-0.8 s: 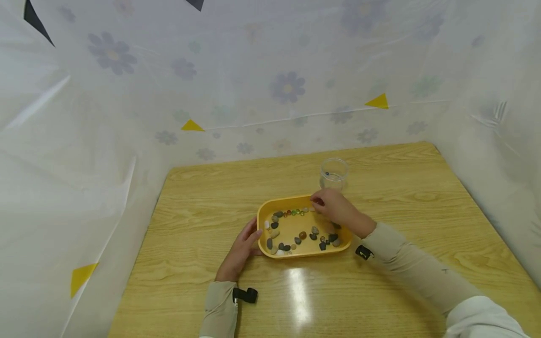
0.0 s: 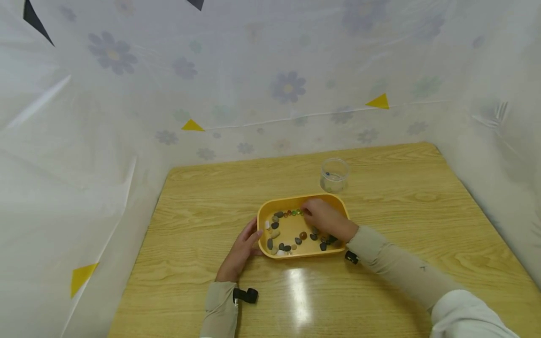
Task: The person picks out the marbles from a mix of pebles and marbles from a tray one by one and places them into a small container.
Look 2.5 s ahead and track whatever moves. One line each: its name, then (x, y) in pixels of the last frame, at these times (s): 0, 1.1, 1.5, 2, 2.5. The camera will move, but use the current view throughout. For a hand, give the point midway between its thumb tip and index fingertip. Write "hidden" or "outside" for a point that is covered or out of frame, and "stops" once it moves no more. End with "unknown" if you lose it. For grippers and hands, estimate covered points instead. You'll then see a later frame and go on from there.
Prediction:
yellow marble: (303, 213) (302, 215) (302, 215) (309, 209) (327, 187)
right hand: (307, 217) (304, 217) (305, 218) (311, 209) (328, 191)

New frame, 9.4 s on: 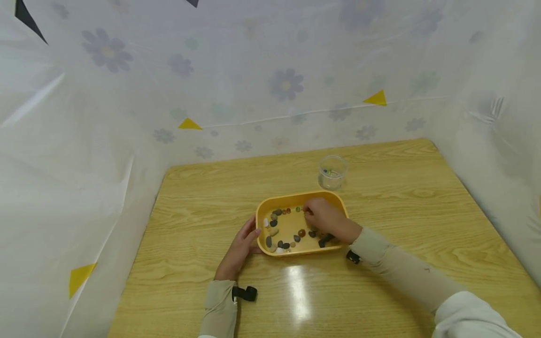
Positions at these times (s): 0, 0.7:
yellow-green marble: (304, 210) (328, 192)
right hand: (307, 214) (330, 197)

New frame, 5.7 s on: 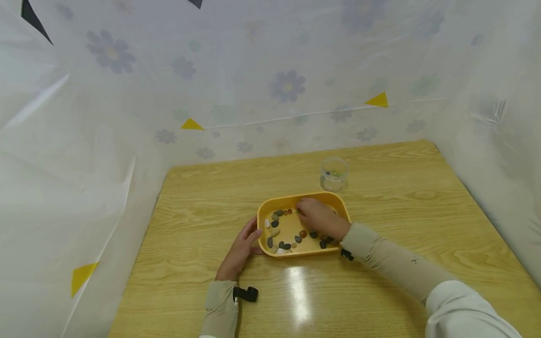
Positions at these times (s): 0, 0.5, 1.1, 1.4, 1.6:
green marble: hidden hidden hidden (301, 206) (312, 195)
right hand: (299, 213) (300, 216) (300, 217) (304, 209) (311, 199)

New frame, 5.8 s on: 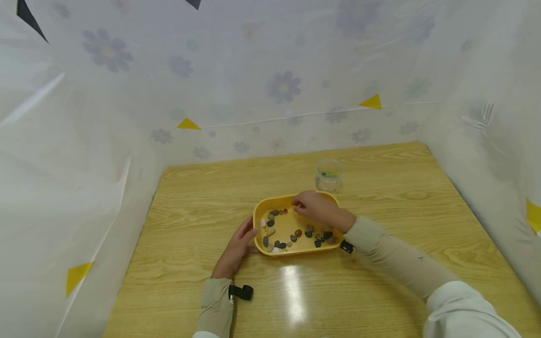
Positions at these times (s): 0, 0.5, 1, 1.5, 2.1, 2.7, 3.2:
red marble: (285, 211) (285, 211) (285, 211) (285, 211) (284, 214) (289, 209) (315, 192)

